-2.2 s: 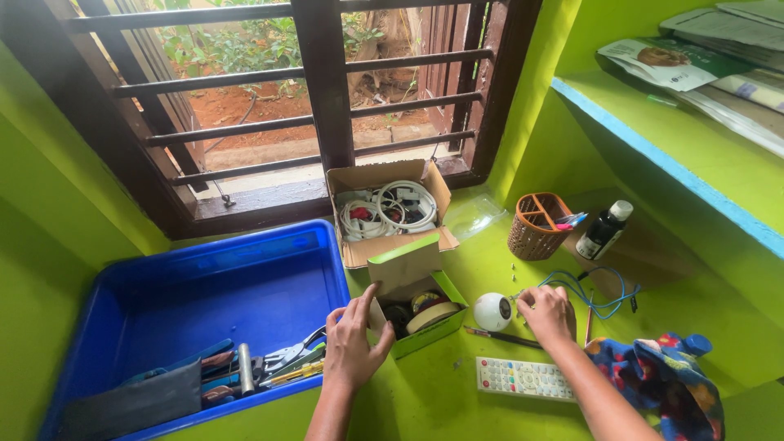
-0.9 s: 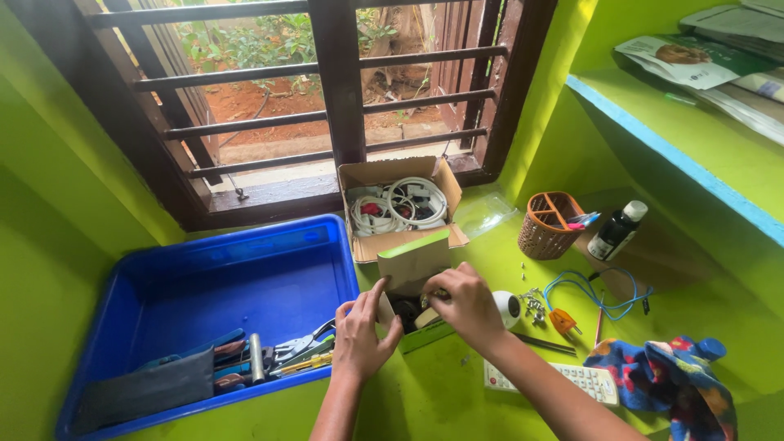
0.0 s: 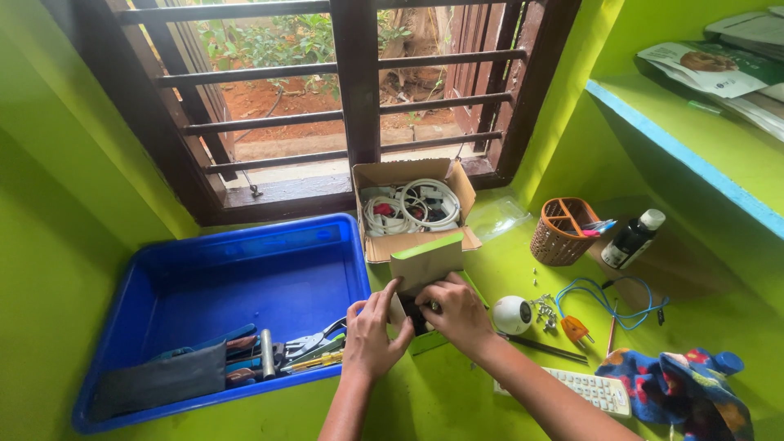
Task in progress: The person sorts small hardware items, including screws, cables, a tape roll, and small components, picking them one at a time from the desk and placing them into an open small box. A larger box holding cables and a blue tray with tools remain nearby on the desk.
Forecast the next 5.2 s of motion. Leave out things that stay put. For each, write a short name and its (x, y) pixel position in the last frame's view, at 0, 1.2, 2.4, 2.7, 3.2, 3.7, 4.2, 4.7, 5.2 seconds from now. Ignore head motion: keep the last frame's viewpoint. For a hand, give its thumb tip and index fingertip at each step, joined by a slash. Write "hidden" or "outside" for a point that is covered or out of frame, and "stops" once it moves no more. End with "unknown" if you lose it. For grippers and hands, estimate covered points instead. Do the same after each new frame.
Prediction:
right hand: (425, 310)/(422, 303) (533, 293)/(533, 287) (569, 301)/(569, 293) (551, 309)/(553, 304) (545, 312)/(545, 306) (539, 318)/(541, 309) stops

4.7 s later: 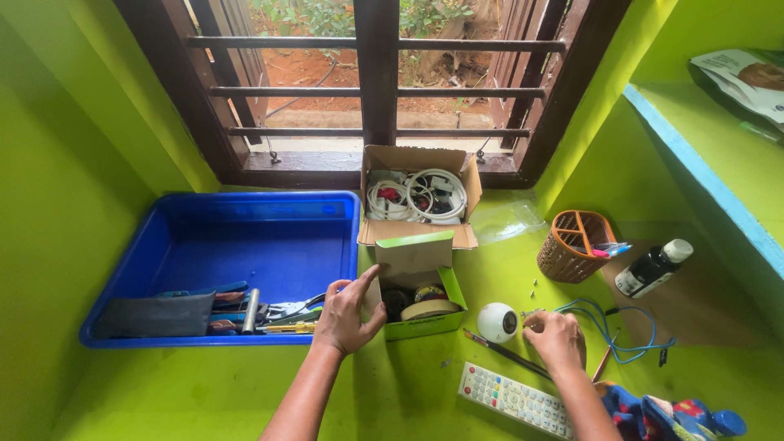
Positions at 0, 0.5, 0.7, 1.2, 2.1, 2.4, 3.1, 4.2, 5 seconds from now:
small metal screw: (526, 323) (525, 323) (527, 323) (522, 328) (525, 309) (510, 291) (418, 279) (401, 285) hidden
right hand: (525, 331)/(528, 322) (526, 331)/(528, 325) (524, 333)/(528, 328) (522, 333)/(523, 325) (524, 311)/(525, 303) (511, 292)/(515, 283) (422, 281)/(420, 271) (401, 289)/(400, 281) (440, 288)/(437, 279)

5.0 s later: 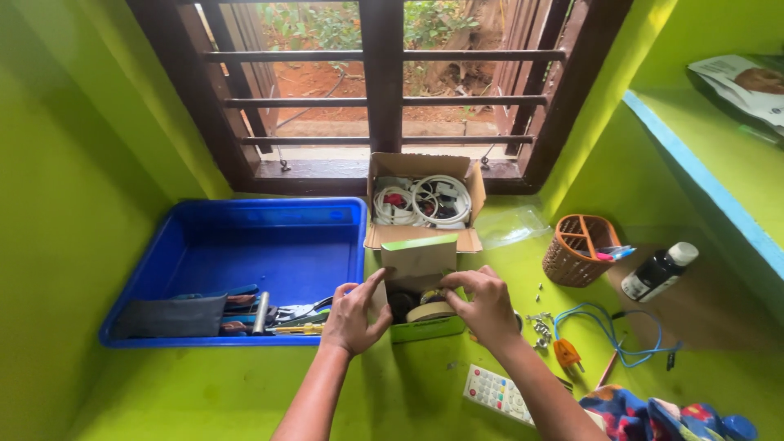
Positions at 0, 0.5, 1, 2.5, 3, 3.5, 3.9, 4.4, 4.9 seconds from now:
small silver screw: (540, 287) hidden hidden (543, 284) (543, 284) (538, 284) (532, 278) (491, 260) (417, 283)
right hand: (447, 292)/(445, 283) (505, 274)/(505, 266) (531, 288)/(531, 276) (542, 285)/(543, 280) (543, 285)/(544, 282) (537, 286)/(541, 283) (531, 279)/(537, 277) (493, 262)/(496, 258) (421, 285)/(423, 278)

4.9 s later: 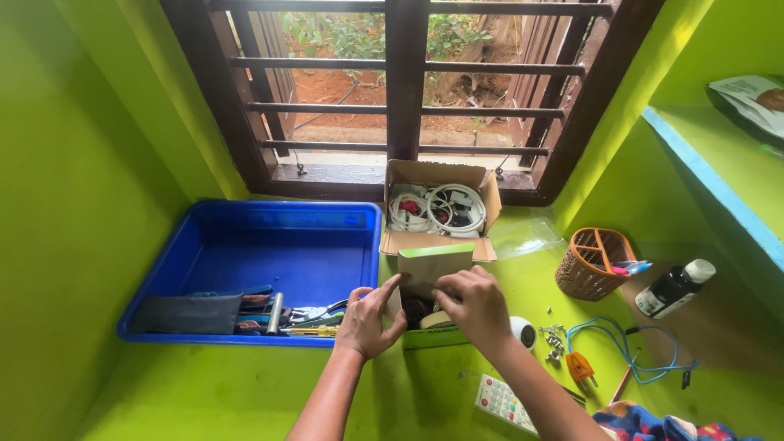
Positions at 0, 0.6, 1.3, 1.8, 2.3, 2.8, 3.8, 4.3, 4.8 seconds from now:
small silver screw: (435, 290) (414, 295) hidden hidden hidden hidden hidden hidden hidden
right hand: (438, 293)/(440, 286) (417, 299)/(418, 292) (448, 293)/(449, 288) (488, 288)/(488, 283) (528, 288)/(529, 283) (551, 293)/(554, 285) (552, 308)/(557, 300) stops

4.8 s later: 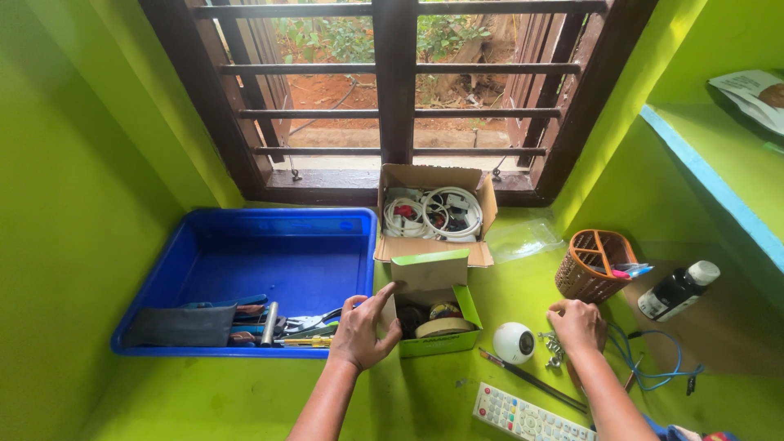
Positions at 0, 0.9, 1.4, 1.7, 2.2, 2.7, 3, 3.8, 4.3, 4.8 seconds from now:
small silver screw: (549, 311) (545, 314) (533, 311) (520, 299) (461, 298) (414, 312) (410, 308) hidden hidden hidden
right hand: (550, 314)/(552, 309) (547, 316)/(550, 315) (535, 314)/(539, 308) (521, 299)/(525, 293) (465, 300)/(463, 293) (421, 316)/(419, 308) (418, 312)/(415, 301) (495, 302)/(493, 292) (549, 321)/(550, 310) (553, 358)/(551, 345)

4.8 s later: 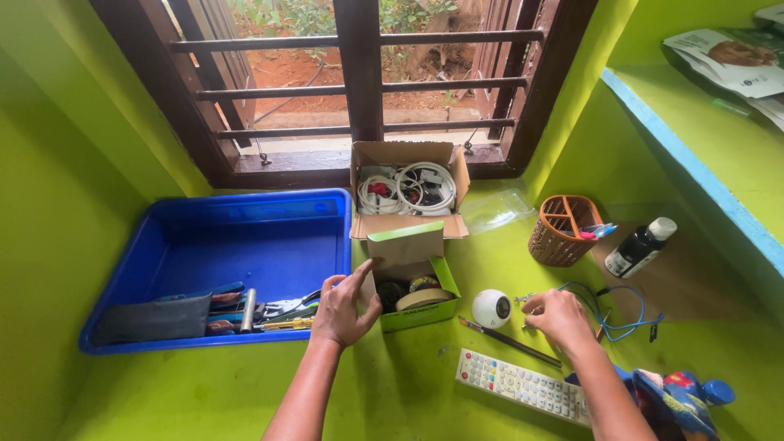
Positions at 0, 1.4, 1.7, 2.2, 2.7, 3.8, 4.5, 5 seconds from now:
small metal screws: hidden (533, 316) (533, 313) (531, 311) (523, 300) (449, 262) (390, 279) (384, 285)
right hand: (527, 319)/(526, 308) (534, 332)/(530, 317) (533, 330)/(530, 315) (531, 321)/(530, 308) (527, 307)/(529, 294) (451, 270)/(452, 256) (392, 285)/(392, 273) (387, 292)/(389, 280)

